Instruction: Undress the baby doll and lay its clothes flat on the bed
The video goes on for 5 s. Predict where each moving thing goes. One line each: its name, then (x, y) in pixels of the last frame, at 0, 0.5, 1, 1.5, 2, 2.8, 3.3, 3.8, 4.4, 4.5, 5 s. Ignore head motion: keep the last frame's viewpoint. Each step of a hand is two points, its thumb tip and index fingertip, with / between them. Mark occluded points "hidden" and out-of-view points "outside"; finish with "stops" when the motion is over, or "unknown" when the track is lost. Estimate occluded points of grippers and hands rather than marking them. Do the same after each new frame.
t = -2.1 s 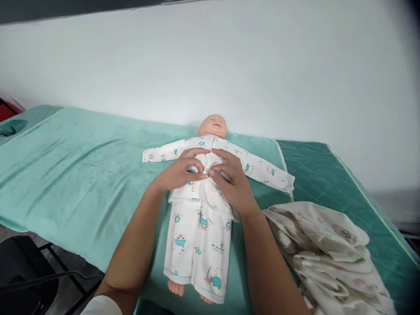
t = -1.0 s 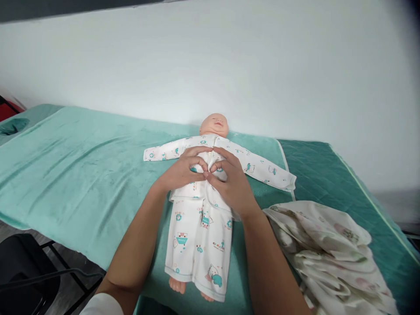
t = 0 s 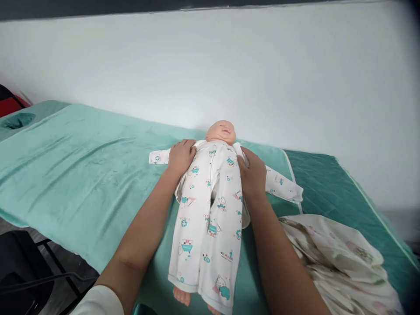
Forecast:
baby doll with white cloth body: (214, 177) (214, 177) (214, 177) (214, 177) (212, 176) (216, 176) (227, 177) (225, 178) (215, 176) stops
white printed baby shirt: (245, 188) (251, 173) (249, 186) (250, 187) (250, 163) (182, 179) (187, 178) (185, 178) (179, 184) (250, 183) (250, 179)
left hand: (194, 147)/(196, 143) (178, 147)/(185, 144) (187, 156)/(199, 144) (183, 157)/(188, 143) (183, 157)/(188, 142) (176, 152)/(184, 144) (170, 157)/(181, 149) (171, 156)/(177, 149) (181, 153)/(181, 149) (180, 154)/(180, 149) (181, 157)/(189, 144)

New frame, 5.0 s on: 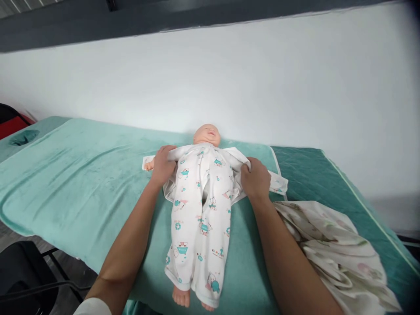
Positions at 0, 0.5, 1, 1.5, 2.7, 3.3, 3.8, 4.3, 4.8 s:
baby doll with white cloth body: (203, 175) (198, 167) (194, 166) (193, 165) (189, 170) (194, 173) (197, 168) (194, 164) (194, 164)
white printed baby shirt: (238, 177) (239, 183) (241, 180) (240, 181) (234, 185) (244, 181) stops
white printed baby pants: (201, 219) (201, 219) (201, 219) (201, 219) (201, 219) (193, 217) (195, 210) (195, 207) (195, 216)
left hand: (172, 160)/(178, 148) (233, 164)/(235, 163) (227, 164)/(231, 159) (232, 161)/(237, 158) (233, 165)/(233, 158) (179, 158)/(180, 150) (188, 152)/(187, 144) (189, 152)/(186, 145) (190, 158)/(186, 160)
right hand: (247, 164)/(244, 158) (245, 162)/(241, 161) (253, 164)/(249, 163) (255, 162)/(249, 165) (249, 164)/(247, 148) (216, 163)/(212, 156) (213, 158)/(214, 152) (210, 155)/(215, 152) (206, 162)/(213, 157)

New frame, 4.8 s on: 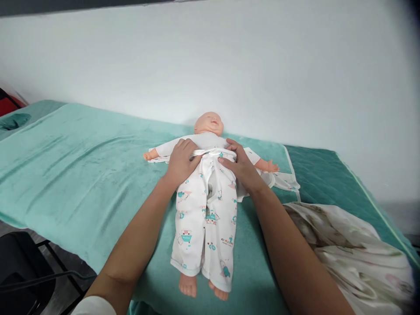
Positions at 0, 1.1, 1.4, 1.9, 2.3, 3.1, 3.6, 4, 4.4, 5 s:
left hand: (201, 153)/(197, 155) (200, 156)/(195, 157) (199, 156)/(194, 157) (192, 155)/(189, 157) (188, 157)/(188, 158) (189, 177)/(184, 184) (191, 173)/(187, 173) (191, 171)/(182, 153) (196, 168)/(189, 150) (192, 157)/(193, 146)
right hand: (218, 159)/(226, 153) (218, 164)/(224, 163) (219, 164)/(227, 167) (234, 169)/(241, 178) (224, 181)/(232, 189) (222, 181)/(226, 161) (218, 177)/(214, 163) (218, 175)/(226, 151) (217, 172)/(215, 155) (218, 170)/(223, 148)

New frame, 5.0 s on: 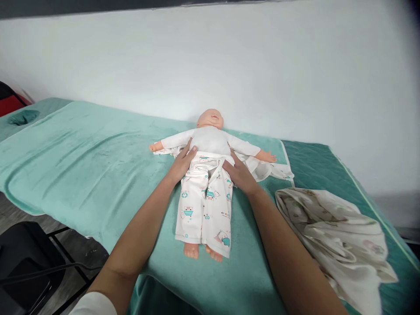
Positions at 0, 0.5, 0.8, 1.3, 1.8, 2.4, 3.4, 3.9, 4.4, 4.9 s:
white printed baby pants: (205, 203) (205, 202) (206, 203) (205, 206) (204, 210) (204, 209) (208, 194) (210, 200) (206, 205) (203, 223)
left hand: (196, 147)/(197, 138) (192, 149)/(193, 143) (194, 154)/(197, 155) (202, 161)/(197, 165) (202, 160)/(192, 173) (196, 154)/(186, 170) (200, 167)/(196, 164) (202, 201)/(192, 198) (194, 195)/(189, 196) (189, 218)/(183, 219)
right hand: (220, 159)/(224, 140) (223, 160)/(226, 141) (223, 160)/(226, 143) (209, 173)/(213, 155) (213, 180)/(223, 181) (218, 191)/(228, 194) (218, 189)/(223, 168) (221, 183)/(228, 184) (216, 216)/(226, 217) (206, 237)/(218, 228)

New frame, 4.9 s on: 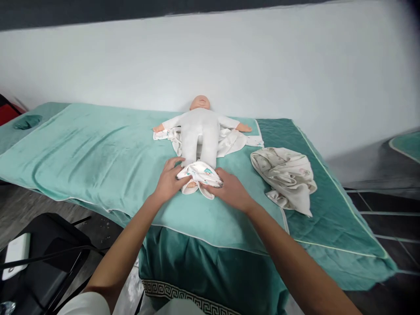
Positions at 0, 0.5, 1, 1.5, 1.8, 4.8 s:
white printed baby pants: (199, 177) (204, 196) (213, 181) (218, 205) (206, 191) (170, 185)
left hand: (189, 175)/(185, 177) (191, 191)/(179, 184) (212, 197)/(187, 170) (217, 215)/(176, 185) (196, 176)/(164, 178) (196, 132)/(197, 136)
right hand: (202, 185)/(210, 180) (233, 205)/(216, 198) (274, 140)/(278, 143) unknown

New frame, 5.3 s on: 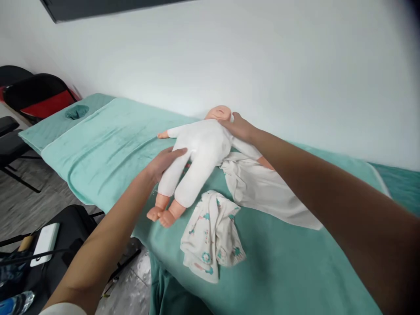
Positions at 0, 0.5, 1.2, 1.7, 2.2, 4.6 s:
baby doll with white cloth body: (201, 146) (181, 138) (178, 137) stops
white printed baby shirt: (262, 188) (262, 188) (331, 225) hidden (295, 310) outside
white printed baby pants: (212, 234) (212, 234) (269, 245) outside (254, 296) outside
left hand: (191, 146)/(190, 153) (167, 143)/(166, 146) (271, 233)/(278, 224) (382, 262)/outside (248, 282)/(230, 222) outside
right hand: (217, 121)/(225, 117) (207, 115)/(210, 123) (297, 192)/(286, 190) outside/(408, 285) (249, 261)/(223, 229) outside

